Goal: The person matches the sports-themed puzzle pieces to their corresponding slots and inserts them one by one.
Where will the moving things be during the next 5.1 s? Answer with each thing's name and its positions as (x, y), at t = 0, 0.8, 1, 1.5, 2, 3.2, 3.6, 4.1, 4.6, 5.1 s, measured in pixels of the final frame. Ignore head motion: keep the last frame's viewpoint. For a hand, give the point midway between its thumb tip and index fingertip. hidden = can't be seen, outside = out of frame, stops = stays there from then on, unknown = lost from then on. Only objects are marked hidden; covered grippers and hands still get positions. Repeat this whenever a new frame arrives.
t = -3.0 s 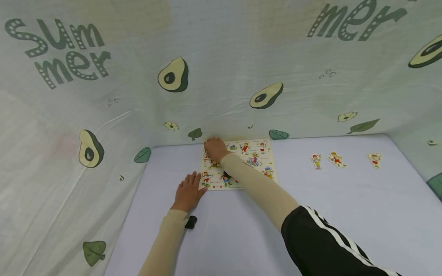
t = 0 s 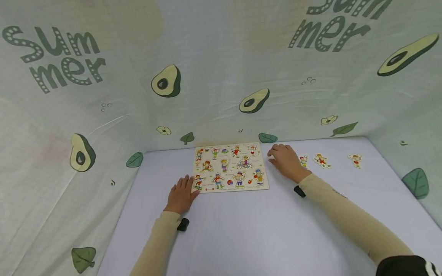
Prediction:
narrow puzzle piece of standing child: (304, 161) (304, 161) (304, 161) (303, 162) (302, 162) (287, 161) (278, 161) (261, 156) (242, 153) (227, 152)
right hand: (272, 159) (306, 162) (308, 162) (307, 163) (307, 162) (291, 162) (281, 161) (261, 158) (242, 153) (227, 154)

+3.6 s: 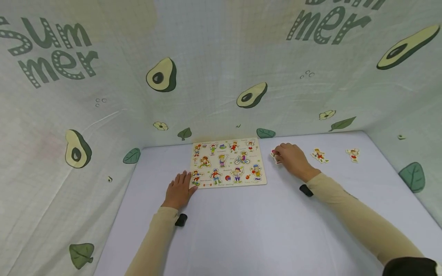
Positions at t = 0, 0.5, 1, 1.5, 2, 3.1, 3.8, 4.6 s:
narrow puzzle piece of standing child: (276, 156) (259, 152) (240, 149) (225, 148) (218, 148) (212, 149) stops
right hand: (279, 157) (259, 154) (239, 149) (224, 150) (218, 149) (213, 147) (213, 149) (235, 152)

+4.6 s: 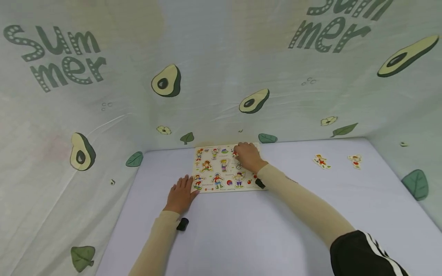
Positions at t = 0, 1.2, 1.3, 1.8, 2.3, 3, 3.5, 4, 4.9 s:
puzzle piece of soccer player in red: (322, 161) (322, 161) (322, 161) (321, 160) (321, 160) (320, 162) (309, 162) (293, 160) (258, 154)
right hand: (237, 156) (298, 164) (302, 164) (319, 162) (327, 162) (328, 161) (316, 159) (298, 156) (261, 154)

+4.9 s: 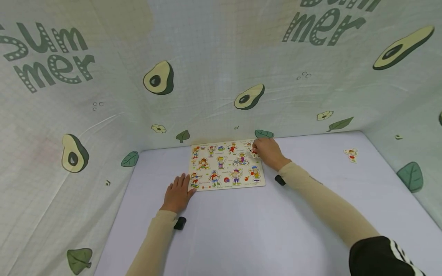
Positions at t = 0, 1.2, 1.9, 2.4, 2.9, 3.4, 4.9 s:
puzzle piece of soccer player in red: (254, 150) (234, 148) stops
right hand: (257, 150) (236, 146) (235, 145) (234, 145) (242, 146) (265, 148) (337, 157)

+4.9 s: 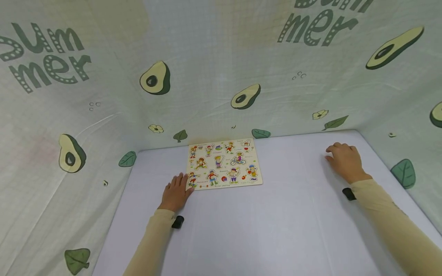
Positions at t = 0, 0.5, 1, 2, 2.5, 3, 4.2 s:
puzzle piece of child with raised racket: hidden hidden (345, 153) (340, 152) (323, 150) (300, 146) (255, 147)
right hand: (333, 156) (346, 156) (355, 156) (349, 151) (329, 148) (304, 145) (258, 145)

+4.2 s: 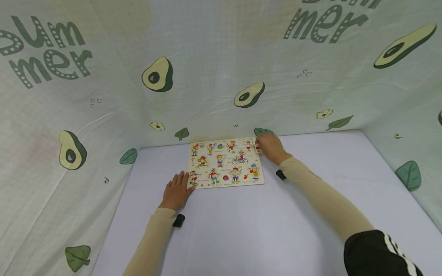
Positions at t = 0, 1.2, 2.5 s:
puzzle piece of child with raised racket: (258, 146) (249, 145) (248, 145)
right hand: (260, 145) (252, 143) (265, 146)

